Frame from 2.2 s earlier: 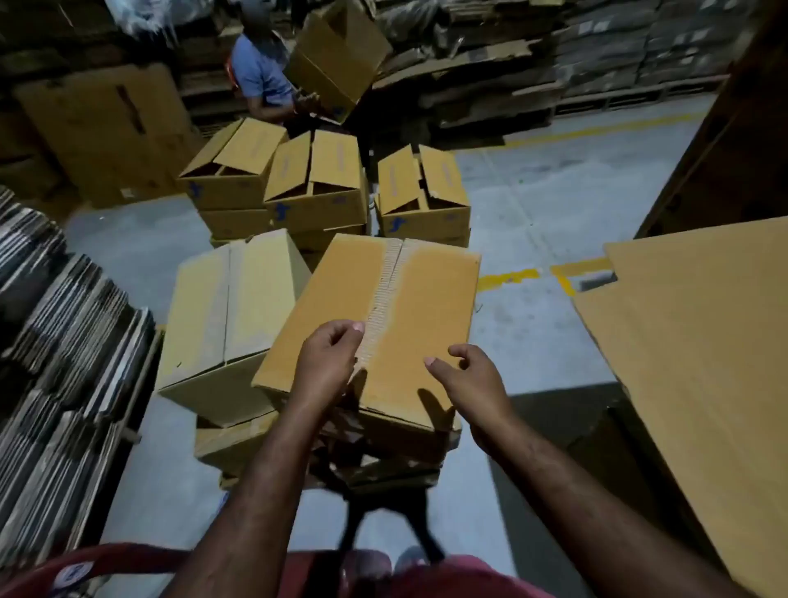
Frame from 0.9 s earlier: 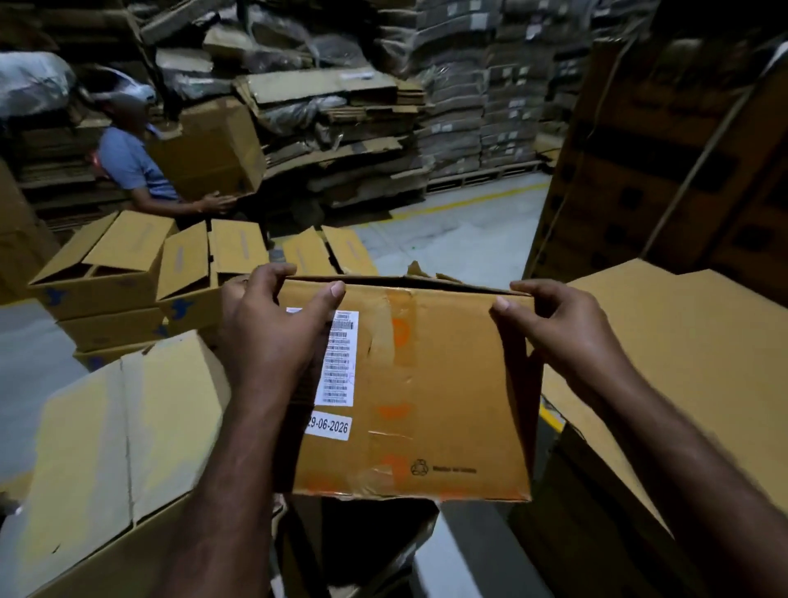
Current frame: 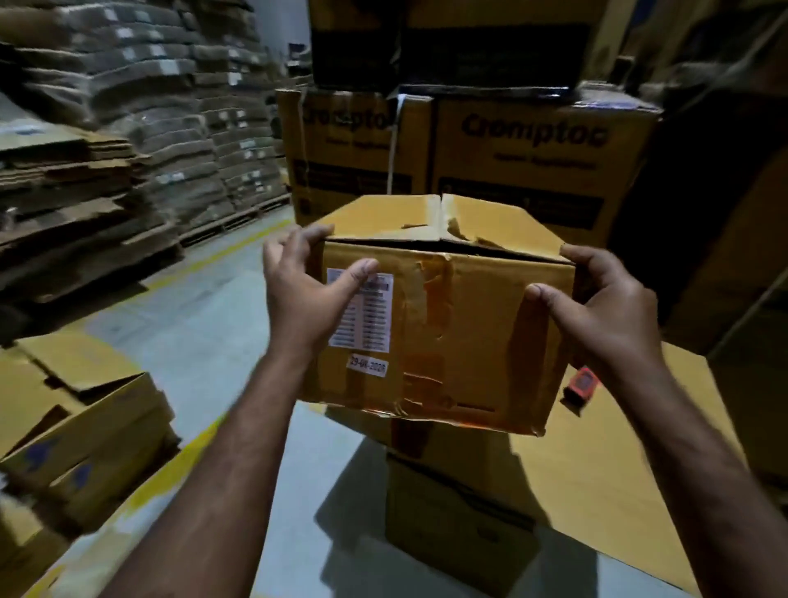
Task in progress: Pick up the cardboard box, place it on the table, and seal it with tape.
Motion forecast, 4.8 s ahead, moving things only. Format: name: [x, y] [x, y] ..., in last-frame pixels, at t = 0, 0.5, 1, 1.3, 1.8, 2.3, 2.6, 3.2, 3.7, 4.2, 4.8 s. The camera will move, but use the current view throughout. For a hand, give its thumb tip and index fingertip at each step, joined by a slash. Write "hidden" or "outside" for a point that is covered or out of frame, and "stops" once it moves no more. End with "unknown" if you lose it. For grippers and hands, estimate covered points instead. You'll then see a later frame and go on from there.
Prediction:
brown cardboard box with white labels: [437, 314] [490, 312] [496, 315] [494, 304] stops
red and black tape dispenser with tape roll: [580, 388] [580, 388] [580, 388] [580, 388] [619, 353] [610, 375] [617, 363] [593, 227] [532, 257] [538, 244] [550, 239]
left hand: [373, 264]/[335, 233] [423, 272]/[415, 278] [503, 289]/[489, 266] [528, 305]/[530, 283] [562, 324]/[565, 295] [561, 319]/[562, 290] [560, 325]/[561, 291] [496, 185]/[504, 208] [481, 199]/[503, 241] [483, 192]/[495, 224] [482, 206]/[499, 223]
right hand: [531, 287]/[568, 242] [568, 323]/[590, 299] [538, 317]/[549, 297] [573, 294]/[578, 289] [623, 316]/[613, 319] [598, 351]/[603, 362] [593, 343]/[592, 352] [566, 224]/[585, 207] [501, 259]/[519, 236] [500, 240]/[519, 213] [506, 244]/[525, 215]

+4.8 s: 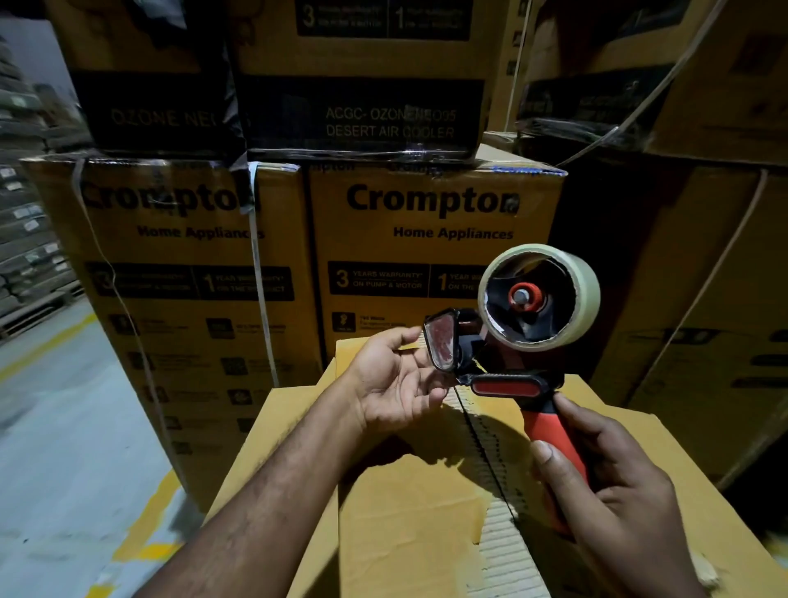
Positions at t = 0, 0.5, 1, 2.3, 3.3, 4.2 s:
red and black tape dispenser with tape roll: [517, 355] [502, 342] [469, 337] [455, 342] [469, 380] [499, 430]
left hand: [430, 338]/[461, 361] [426, 363]/[440, 353] [421, 323]/[424, 315] [434, 327]/[433, 336] [457, 372]/[460, 344] [457, 393]/[468, 371]
right hand: [539, 461]/[558, 404] [520, 427]/[531, 376] [471, 409]/[483, 365] [450, 398]/[465, 353] [467, 445]/[484, 384] [502, 518]/[521, 438]

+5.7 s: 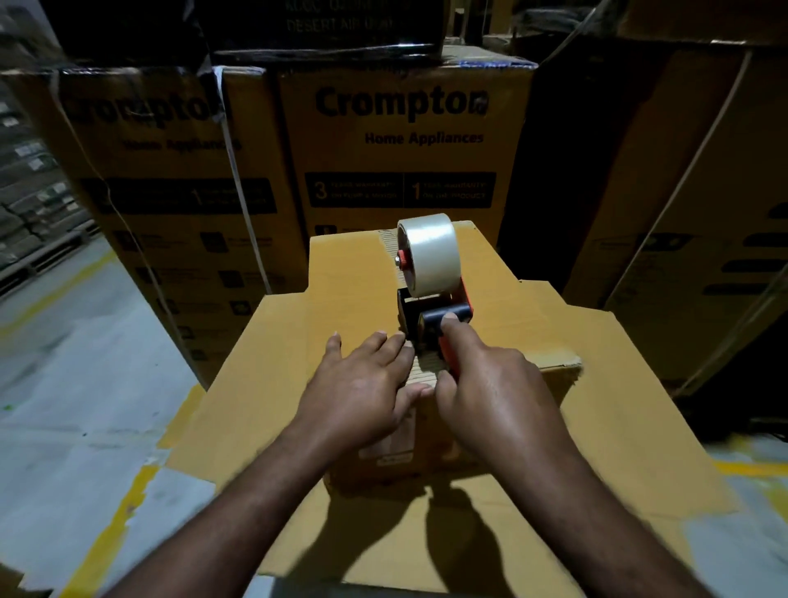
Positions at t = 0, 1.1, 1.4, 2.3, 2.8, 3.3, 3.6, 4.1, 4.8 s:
brown cardboard box with white labels: [431, 351] [431, 351] [431, 351] [431, 351] [431, 351] [431, 351] [431, 351] [431, 351] [439, 334]
red and black tape dispenser with tape roll: [432, 296] [495, 333] [511, 345] [517, 392] [514, 410] [508, 412] [516, 406] [493, 446] [612, 363]
left hand: [421, 381]/[410, 339] [444, 360]/[430, 306] [447, 389]/[458, 300] [433, 362]/[460, 315] [431, 360]/[457, 312] [438, 382]/[474, 329] [455, 390]/[472, 324] [461, 382]/[469, 326] [489, 367]/[465, 329]
right hand: [442, 355]/[445, 305] [505, 412]/[527, 335] [517, 431]/[539, 352] [511, 524]/[532, 428] [507, 548]/[530, 448] [493, 549]/[517, 453] [489, 537]/[520, 449] [485, 520]/[510, 450] [591, 465]/[629, 391]

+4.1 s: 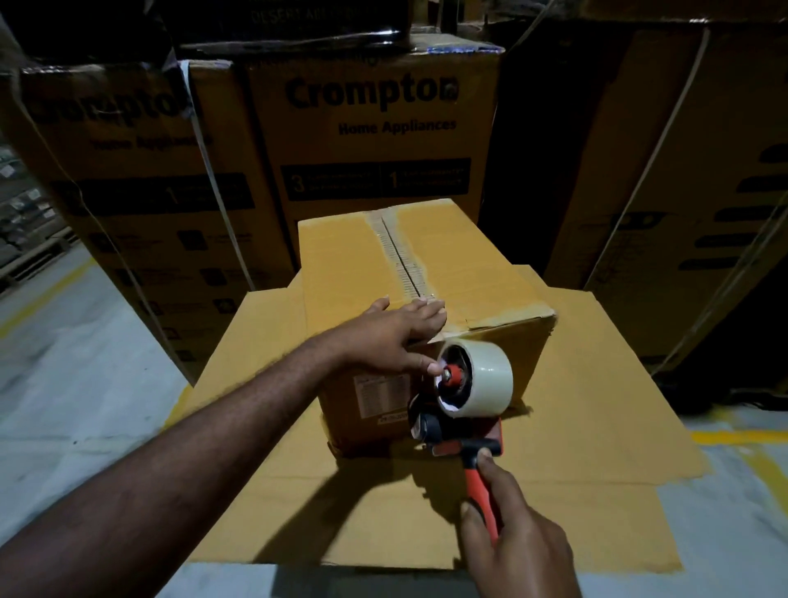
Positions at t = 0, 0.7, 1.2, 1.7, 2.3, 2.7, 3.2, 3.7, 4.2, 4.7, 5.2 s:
brown cardboard box with white labels: [419, 321] [417, 317] [429, 317] [429, 287] stops
red and black tape dispenser with tape roll: [465, 419] [569, 330] [549, 298] [475, 271] [402, 215] [409, 201] [374, 251] [345, 266] [334, 267] stops
left hand: [437, 362]/[444, 308] [463, 346]/[441, 311] [410, 352]/[418, 309] [366, 265]/[370, 276] [337, 223]/[394, 260] [374, 281]/[395, 275] [318, 288]/[327, 278] [287, 287]/[285, 277] [279, 299]/[282, 294] [293, 306]/[278, 308] [345, 322]/[297, 288]
right hand: [459, 489]/[482, 422] [553, 427]/[586, 355] [556, 416]/[577, 325] [513, 379]/[515, 293] [457, 295]/[445, 228] [475, 278]/[456, 212] [441, 309]/[418, 246] [409, 323]/[384, 269] [398, 317]/[372, 264] [398, 316]/[375, 265] [392, 314]/[372, 264]

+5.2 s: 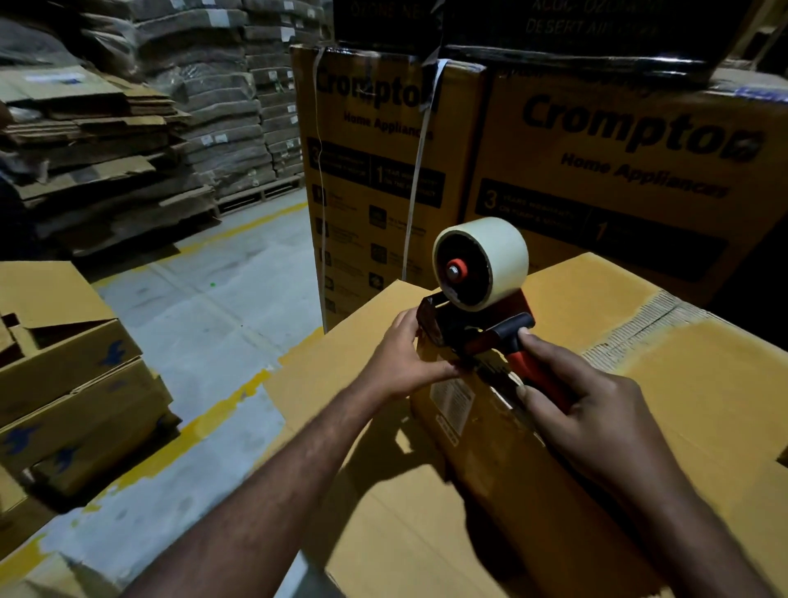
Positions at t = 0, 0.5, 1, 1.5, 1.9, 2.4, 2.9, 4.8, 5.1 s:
red and black tape dispenser with tape roll: [480, 314] [474, 304] [459, 271] [461, 279] [463, 281] [473, 303] [478, 318] [596, 472] [651, 503]
left hand: [465, 366]/[437, 306] [480, 366]/[435, 300] [461, 340]/[437, 288] [462, 333]/[442, 286] [515, 380]/[500, 381] [492, 368]/[498, 390] [433, 365]/[428, 338] [503, 368]/[507, 310] [557, 393]/[538, 384]
right hand: [521, 394]/[527, 329] [510, 381]/[512, 312] [475, 335]/[480, 271] [483, 338]/[481, 279] [482, 339]/[479, 287] [496, 367]/[492, 310] [503, 388]/[507, 308] outside/[647, 479] outside/[701, 530]

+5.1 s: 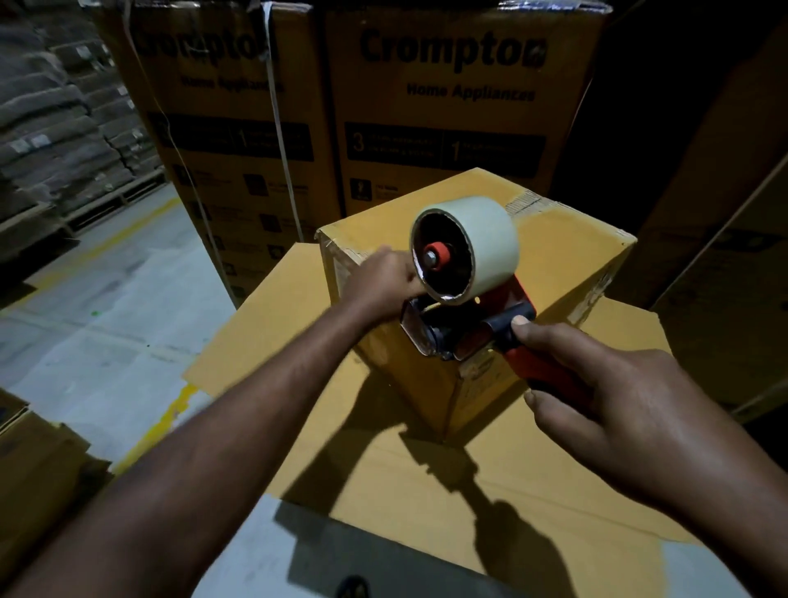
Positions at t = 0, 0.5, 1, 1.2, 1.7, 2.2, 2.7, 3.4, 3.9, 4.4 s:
brown cardboard box with white labels: [470, 290] [470, 290] [470, 290] [470, 290] [470, 290] [470, 290] [470, 290] [470, 290] [463, 303] [489, 312]
red and black tape dispenser with tape roll: [470, 302] [481, 326] [526, 389] [536, 405] [538, 408] [548, 433] [527, 429] [567, 427] [636, 295] [440, 178]
left hand: [432, 279]/[419, 279] [446, 290]/[448, 270] [449, 292]/[449, 263] [449, 288]/[445, 259] [483, 329]/[494, 305] [476, 331]/[493, 299] [498, 354]/[496, 302] [482, 360]/[492, 296] [465, 376]/[488, 306] [384, 308]/[374, 275]
right hand: [518, 398]/[500, 306] [547, 441]/[518, 337] [581, 535]/[567, 424] [591, 548]/[578, 436] [574, 528]/[587, 445] [587, 562]/[598, 472] [538, 562]/[559, 476] [589, 554]/[617, 469] [644, 446]/[704, 345] [442, 276]/[475, 215]

